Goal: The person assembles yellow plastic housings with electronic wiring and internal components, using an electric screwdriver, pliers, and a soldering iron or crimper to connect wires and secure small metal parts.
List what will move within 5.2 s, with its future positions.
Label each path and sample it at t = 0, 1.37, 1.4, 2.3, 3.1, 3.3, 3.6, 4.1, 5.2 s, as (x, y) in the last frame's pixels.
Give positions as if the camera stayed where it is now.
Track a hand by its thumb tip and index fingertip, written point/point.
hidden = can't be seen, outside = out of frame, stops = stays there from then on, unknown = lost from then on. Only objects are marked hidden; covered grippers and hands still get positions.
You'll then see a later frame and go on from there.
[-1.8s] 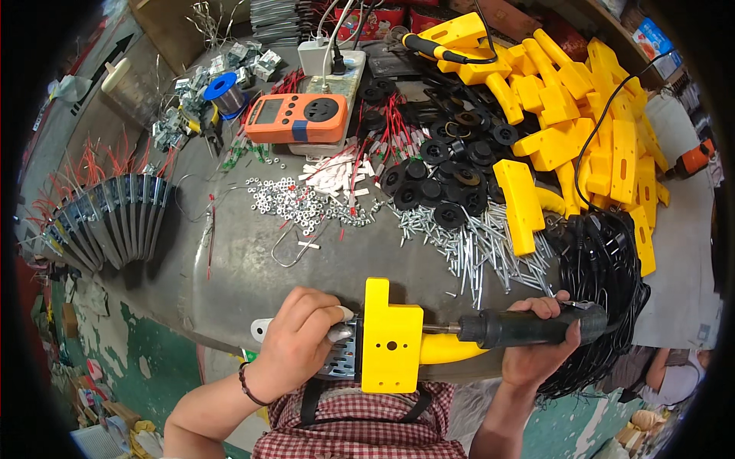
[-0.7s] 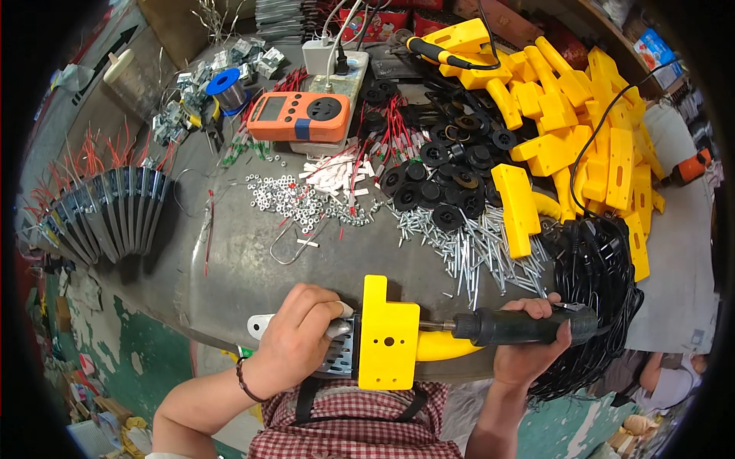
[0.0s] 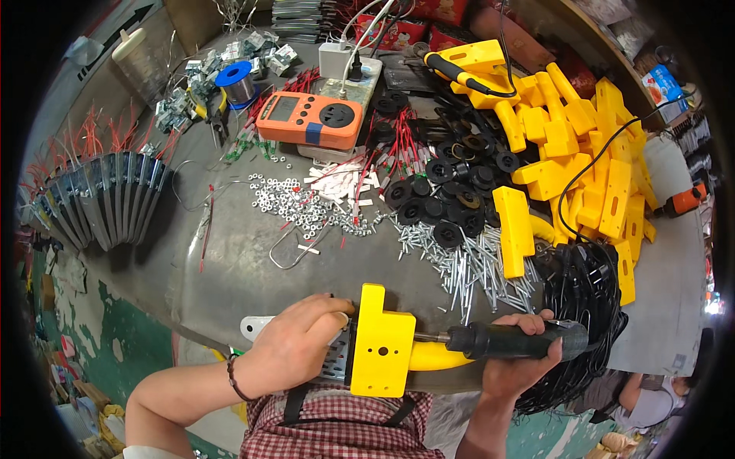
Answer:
yellow housing with metal heating plate: (381, 348) (392, 331) (393, 332) (379, 331) (385, 333) stops
dark green electric screwdriver: (512, 341) (512, 375) (511, 373) (510, 372) stops
left hand: (320, 339)/(340, 321) (345, 338)/(350, 279) (339, 325)/(341, 273) (238, 215)/(247, 205) (327, 364)/(325, 363) (328, 365)/(325, 363) (329, 366)/(327, 364) (332, 367)/(324, 368) (331, 365)/(329, 362)
right hand: (560, 340)/(553, 315) (554, 377)/(553, 345) (553, 376)/(552, 345) (549, 374)/(546, 341) stops

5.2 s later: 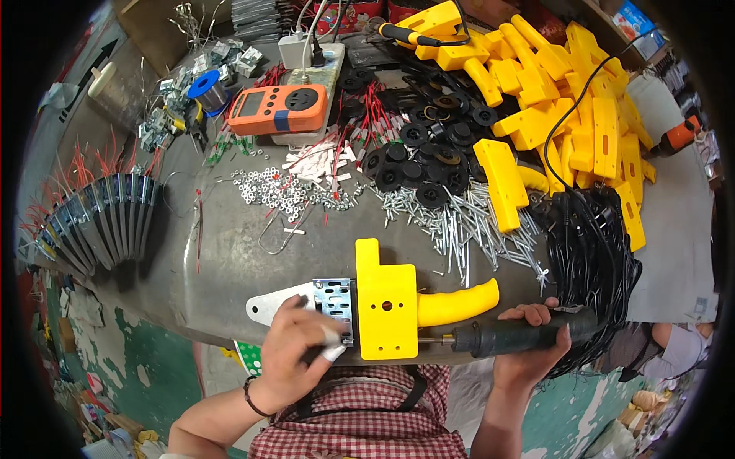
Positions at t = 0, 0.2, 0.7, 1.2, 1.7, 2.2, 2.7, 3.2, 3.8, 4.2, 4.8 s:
yellow housing with metal heating plate: (385, 306) (387, 308) (385, 308) (387, 309) (378, 312) (378, 312) (378, 312) (385, 303) (376, 290) stops
dark green electric screwdriver: (518, 336) (523, 336) (522, 334) (632, 280) (636, 224) stops
green dot sticker sheet: (249, 357) (249, 357) (249, 357) (249, 357) (278, 358) (255, 350) (268, 366) stops
indicator light with red and black leads: hidden hidden hidden hidden hidden hidden hidden hidden hidden (436, 179) (396, 255)
left hand: (335, 347)/(331, 343) (337, 350)/(334, 339) (340, 351)/(337, 343) (334, 348)/(330, 312) (257, 370)/(253, 355) (265, 379)/(260, 364) (251, 355)/(239, 331) (309, 336)/(312, 277) (327, 262)/(319, 240) (331, 201)/(331, 172) (335, 258)/(335, 248)
right hand: (565, 328)/(556, 300) (566, 328)/(557, 302) (566, 327)/(557, 302) (646, 246)/(636, 238) (333, 418)/(320, 397) (268, 371)/(262, 361) (392, 276)/(397, 270) (402, 271)/(395, 262) (385, 128)/(387, 124) (399, 235)/(403, 225) (382, 262)/(382, 254)

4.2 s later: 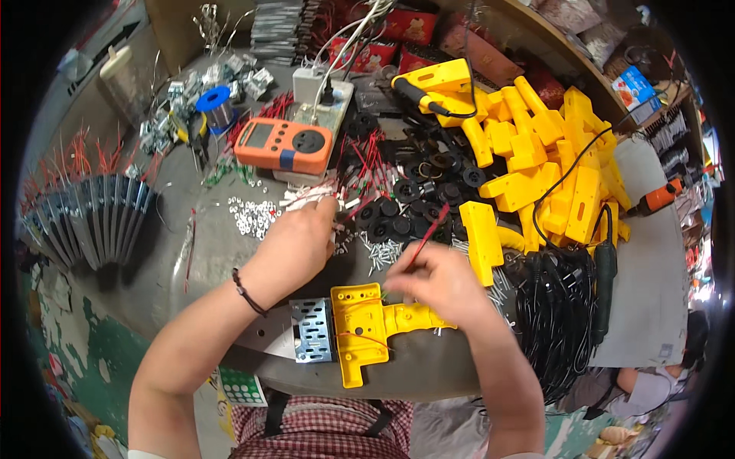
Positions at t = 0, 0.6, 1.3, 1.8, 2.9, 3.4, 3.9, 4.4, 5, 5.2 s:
indicator light with red and black leads: (427, 238) (382, 303) (353, 310) stops
indicator light with red and black leads: hidden (304, 275) (301, 313) (321, 386) (336, 270) (359, 273) (401, 253) (401, 266) (377, 296) (389, 300)
left hand: (323, 242)/(327, 214) (324, 300)/(325, 291) (332, 349)/(335, 335) (295, 365)/(297, 354) (323, 290)/(310, 233) (317, 277)/(316, 273) (303, 305)/(293, 247) (351, 339)/(332, 285) (351, 341)/(332, 283) (354, 335)/(339, 283)
right hand: (386, 285)/(390, 276) (366, 307)/(368, 301) (339, 355)/(359, 291) (351, 394)/(350, 377) (345, 300)/(336, 300) (365, 288)/(354, 296) (395, 282)/(390, 275) (378, 294)/(381, 287) (372, 300)/(377, 289) (375, 300)/(378, 293)

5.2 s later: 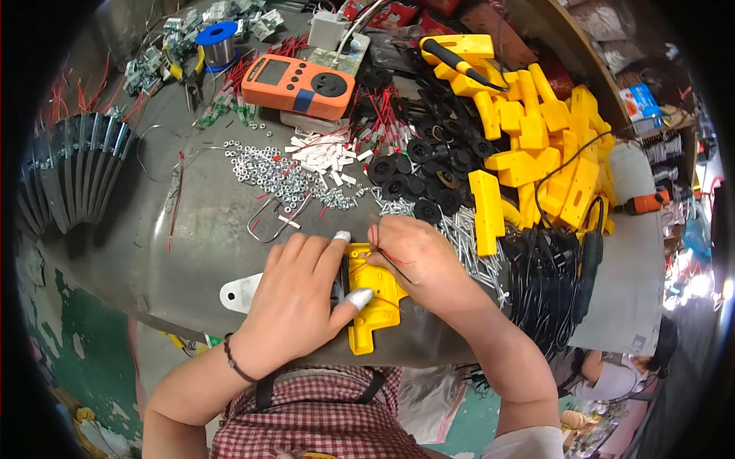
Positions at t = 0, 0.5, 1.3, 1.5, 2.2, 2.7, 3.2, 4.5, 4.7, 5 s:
yellow housing with metal heating plate: (374, 297) (377, 347) (367, 360) (374, 363) (384, 355) stops
indicator light with red and black leads: (362, 268) (362, 268) (362, 268) (362, 268) (362, 268) (362, 268) (362, 268) (330, 276) (352, 273) (344, 275)
indicator light with red and black leads: (388, 259) (347, 401) (266, 429) (279, 420) (340, 323) (360, 292) (395, 301) (329, 302) stops
left hand: (353, 296)/(339, 240) (336, 358)/(347, 323) (317, 384)/(324, 366) (332, 382)/(339, 357) (321, 286)/(326, 278) (321, 306)/(325, 294) (342, 316)/(350, 305) (314, 309)/(318, 291) stops
right hand: (372, 259)/(377, 252) (422, 383)/(418, 366) (396, 417)/(396, 406) (398, 414)/(397, 402) (365, 315)/(373, 304) (372, 301)/(374, 290) (376, 295)/(374, 285) (342, 311)/(346, 302) (338, 312)/(341, 304) (337, 310)/(340, 307)

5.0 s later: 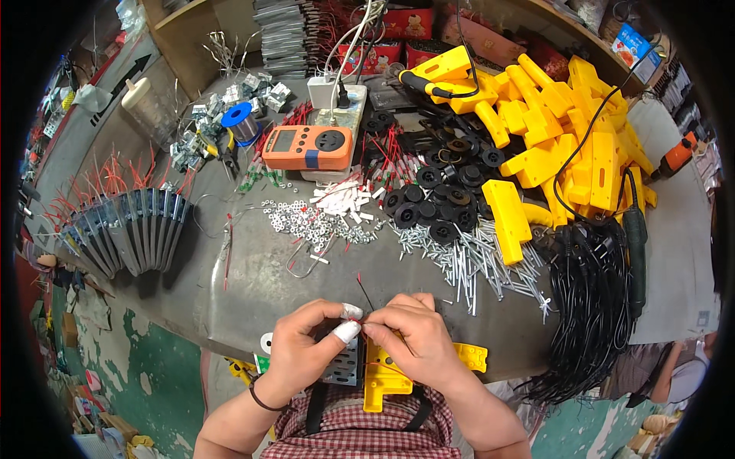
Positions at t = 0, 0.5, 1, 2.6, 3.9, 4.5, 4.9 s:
indicator light with red and black leads: (366, 296) (367, 293) (369, 290) (354, 289) (372, 272) (371, 277) (365, 279)
indicator light with red and black leads: (359, 321) (358, 321) (351, 323) (341, 329) (351, 310) (349, 317) (348, 319)
left hand: (352, 328)/(352, 312) (356, 328)/(354, 314) (318, 314)/(315, 301) (326, 323)/(324, 313) (318, 239)/(323, 224) (331, 227)/(344, 215) (334, 228)/(341, 215)
right hand: (367, 329)/(371, 327) (369, 326)/(374, 324) (362, 335)/(368, 332) (350, 335)/(354, 329) (359, 314)/(365, 312) (359, 324)/(362, 316) (358, 325)/(354, 313)

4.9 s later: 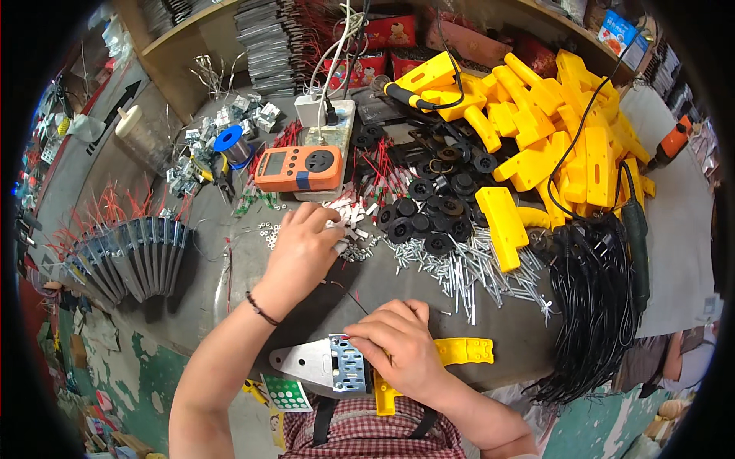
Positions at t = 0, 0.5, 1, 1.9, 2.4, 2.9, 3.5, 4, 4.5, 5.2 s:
indicator light with red and black leads: (356, 301) (354, 300) (355, 300) (358, 295) (373, 293) (361, 293) (365, 299) stops
indicator light with red and black leads: (346, 336) (344, 336) (344, 337) (355, 338) (362, 340) (357, 339) (362, 336) stops
small white insulating sleeve: hidden hidden hidden (324, 332) (333, 335) (342, 337) (348, 329) (354, 322) stops
black power cord: hidden hidden hidden hidden hidden hidden hidden (616, 323) (631, 333) (535, 341)
left hand: (328, 247)/(334, 233) (314, 246)/(313, 230) (296, 256)/(301, 243) (323, 334)/(316, 320) (346, 349)/(346, 335) (321, 340)/(327, 335) (319, 335)/(316, 329) (317, 387)/(305, 311) (499, 448)/(517, 402) (305, 286)/(321, 265)
right hand: (356, 342)/(352, 331) (349, 344)/(351, 334) (352, 341)/(351, 334) (353, 342)/(358, 337) (365, 345)/(366, 334) (348, 347)/(353, 335) (353, 343)/(358, 329) (617, 310)/(626, 305) (660, 302)/(659, 257) (450, 322)/(448, 308)

